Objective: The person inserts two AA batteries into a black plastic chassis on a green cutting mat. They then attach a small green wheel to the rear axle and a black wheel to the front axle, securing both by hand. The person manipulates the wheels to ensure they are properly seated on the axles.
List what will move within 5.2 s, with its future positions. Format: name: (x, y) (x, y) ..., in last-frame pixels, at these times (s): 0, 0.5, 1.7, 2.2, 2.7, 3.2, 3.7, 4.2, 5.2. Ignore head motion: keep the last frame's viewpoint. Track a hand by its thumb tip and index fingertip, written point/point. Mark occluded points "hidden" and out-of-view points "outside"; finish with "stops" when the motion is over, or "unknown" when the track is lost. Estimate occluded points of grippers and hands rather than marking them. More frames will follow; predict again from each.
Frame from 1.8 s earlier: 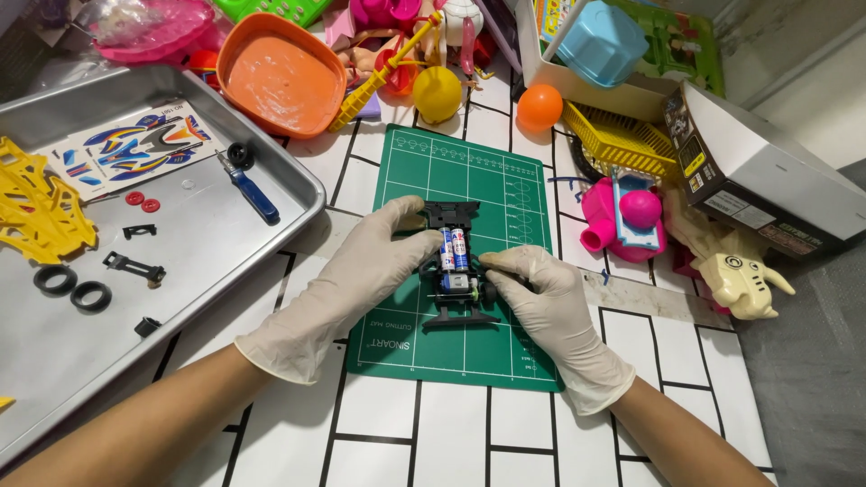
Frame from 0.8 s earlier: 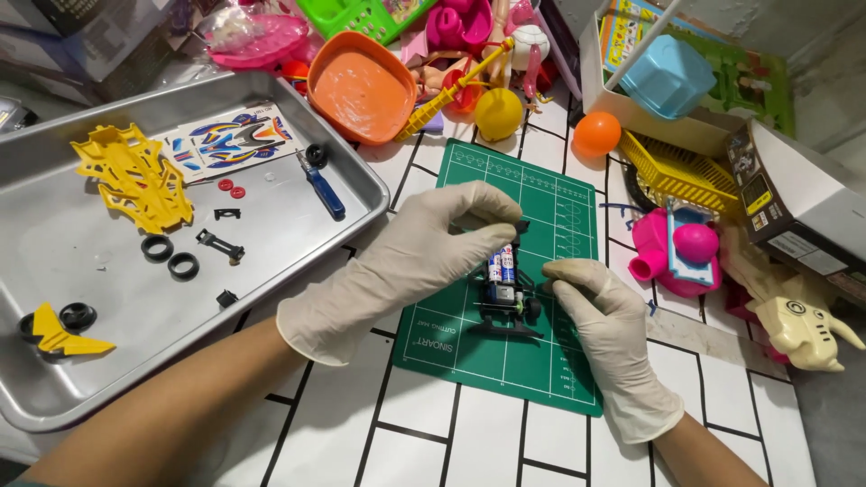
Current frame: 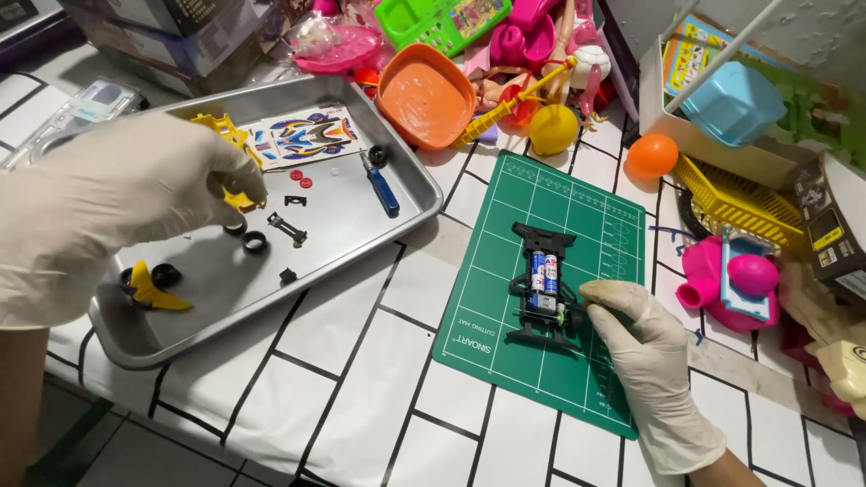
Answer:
small black wheel: (166, 276) hidden (507, 294) (502, 294) (504, 295) (502, 295) (514, 304) hidden hidden
left hand: (242, 220)/(255, 209) (180, 290)/(172, 267) (497, 305)/(512, 289) (503, 310)/(516, 292) (503, 315)/(517, 296) (502, 312)/(516, 295) (505, 313)/(515, 303) (503, 308)/(511, 305) (508, 307)/(514, 310)
right hand: (592, 309)/(586, 292) (590, 308)/(585, 293) (575, 326)/(579, 298) stops

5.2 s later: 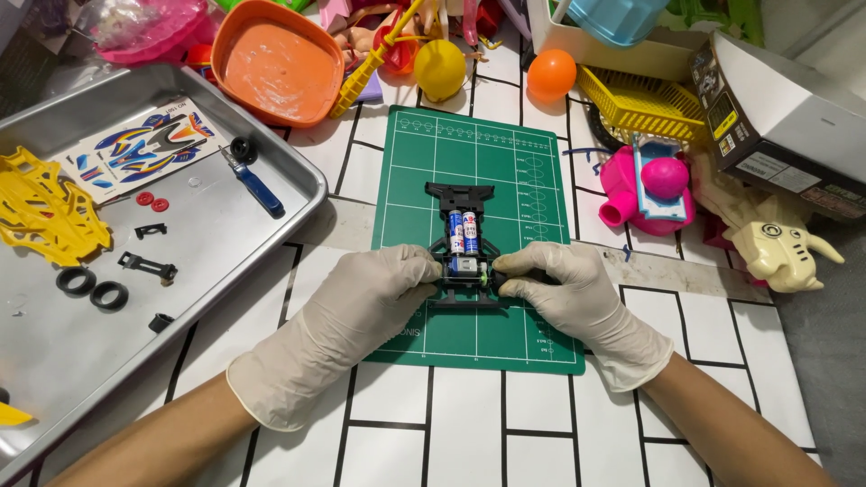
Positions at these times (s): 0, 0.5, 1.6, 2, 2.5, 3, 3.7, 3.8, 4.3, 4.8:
left hand: (429, 282)/(434, 285) (431, 282)/(436, 284) (434, 284)/(443, 278) (436, 287)/(444, 276) (437, 285)/(444, 279) (440, 284)/(447, 274) (441, 282)/(451, 278) (439, 281)/(449, 276) (439, 287)/(449, 284) (449, 287)/(453, 273)

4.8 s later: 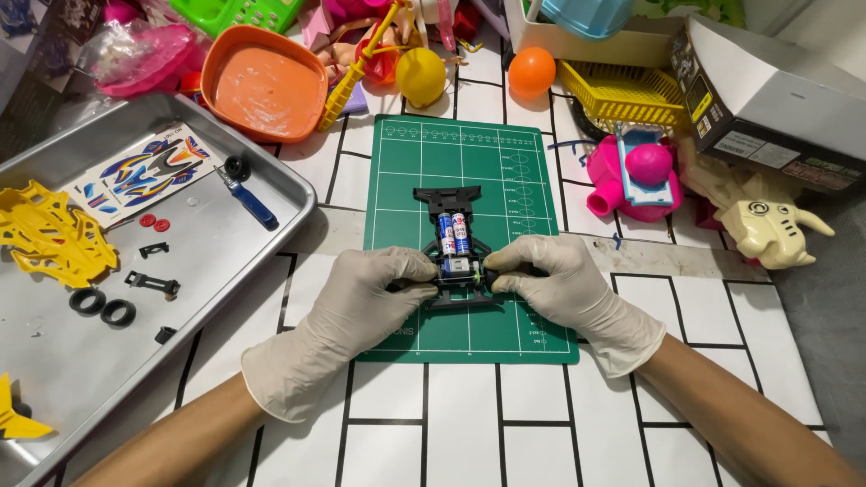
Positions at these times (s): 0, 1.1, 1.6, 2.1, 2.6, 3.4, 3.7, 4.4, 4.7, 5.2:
left hand: (437, 287)/(440, 273) (418, 289)/(426, 265) (416, 289)/(426, 269) (415, 287)/(425, 267) (418, 288)/(424, 271) (422, 287)/(424, 274) (417, 285)/(422, 270) (415, 295)/(421, 271) (421, 278)/(415, 256) (442, 260)/(427, 241)
right hand: (488, 281)/(487, 259) (488, 283)/(486, 257) (490, 284)/(488, 259) (488, 283)/(486, 258) (488, 278)/(485, 258) (485, 281)/(485, 257) (486, 280)/(486, 256) (484, 285)/(480, 260) (486, 282)/(481, 260) (493, 251)/(485, 243)

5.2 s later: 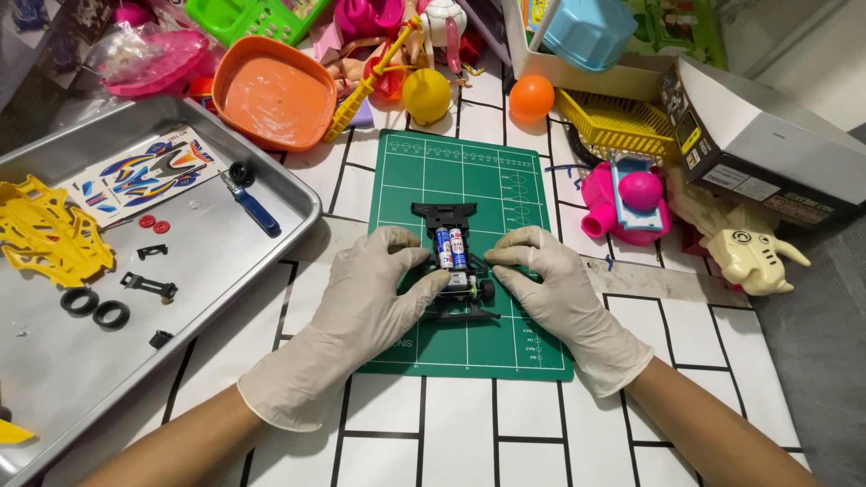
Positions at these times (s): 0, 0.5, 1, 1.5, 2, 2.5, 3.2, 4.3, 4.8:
black toy car chassis with batteries: (452, 262) (459, 268) (447, 282) (455, 299) (457, 309) stops
left hand: (447, 272)/(430, 252) (444, 274)/(434, 262) (476, 286)/(457, 281) (469, 305)/(442, 304) (474, 321)/(450, 314) (478, 325)/(454, 320) stops
right hand: (494, 265)/(487, 257) (490, 278)/(483, 273) (478, 297)/(475, 288) (502, 254)/(485, 241) (483, 267)/(479, 251) (480, 274)/(478, 259) stops

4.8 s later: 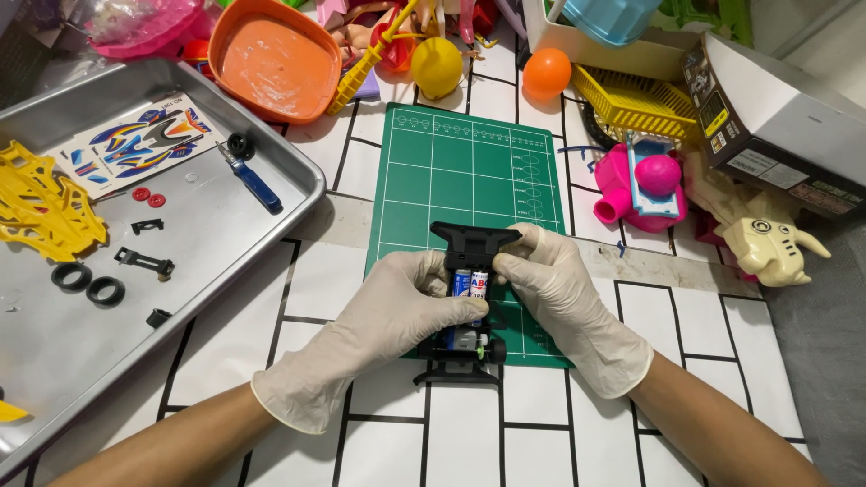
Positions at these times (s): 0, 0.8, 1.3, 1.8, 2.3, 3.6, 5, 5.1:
black toy car chassis with batteries: (467, 300) (479, 307) (450, 260) (440, 248) (457, 262) (481, 234) (512, 228) (515, 233)
small black wheel: hidden hidden (417, 313) (410, 303) hidden (450, 288) (471, 261) (473, 268)
black rubber tire: (106, 289) (106, 289) (106, 289) (106, 289) (106, 289) (95, 290) (466, 263) (467, 268)
left hand: (495, 310)/(469, 305) (495, 320)/(473, 310) (480, 261)/(456, 250) (467, 247)/(447, 225) (486, 277)/(458, 251) (96, 319)/(132, 277) (468, 278)/(466, 242) (470, 285)/(466, 249)
right hand: (491, 261)/(492, 246) (503, 271)/(500, 252) (495, 254)/(480, 219) (471, 287)/(468, 242) (478, 270)/(479, 243) (507, 253)/(495, 227) (484, 277)/(498, 224) (484, 282)/(497, 229)

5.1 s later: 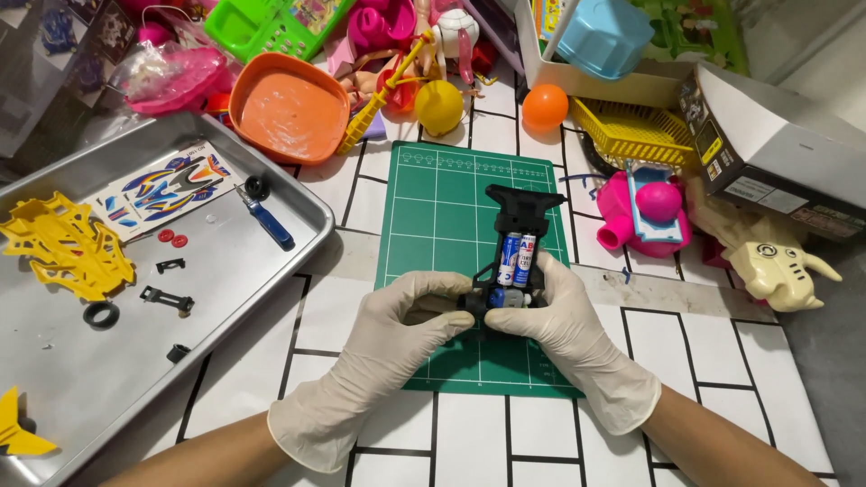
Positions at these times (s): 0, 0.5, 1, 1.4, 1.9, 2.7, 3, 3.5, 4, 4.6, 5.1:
black toy car chassis with batteries: (516, 268) (518, 272) (511, 274) (511, 275) (515, 271) (513, 277) (521, 266) (515, 271) (508, 278) (504, 285) (517, 274)
small black wheel: (475, 303) (476, 313) (472, 316) (473, 316) (472, 306) (476, 313) (478, 304) (475, 312) (470, 320) (474, 334) (478, 317)
black rubber tire: (468, 304) (471, 315) (469, 317) (471, 317) (470, 307) (475, 315) (477, 305) (474, 313) (468, 321) (473, 335) (476, 318)
left hand: (471, 322)/(467, 286) (469, 333)/(462, 298) (467, 334)/(463, 305) (471, 336)/(464, 308) (464, 322)/(459, 290) (472, 330)/(466, 303) (467, 316)/(467, 290) (463, 318)/(460, 296) (464, 313)/(464, 295) (466, 322)/(468, 303) (471, 325)/(467, 303)
right hand: (487, 317)/(499, 264) (484, 319)/(503, 264) (480, 321)/(495, 258) (479, 323)/(497, 259) (480, 313)/(501, 257) (479, 323)/(497, 262) (484, 308)/(503, 261) (483, 318)/(500, 251) (471, 335)/(492, 264) (472, 349)/(486, 271) (488, 321)/(503, 258)

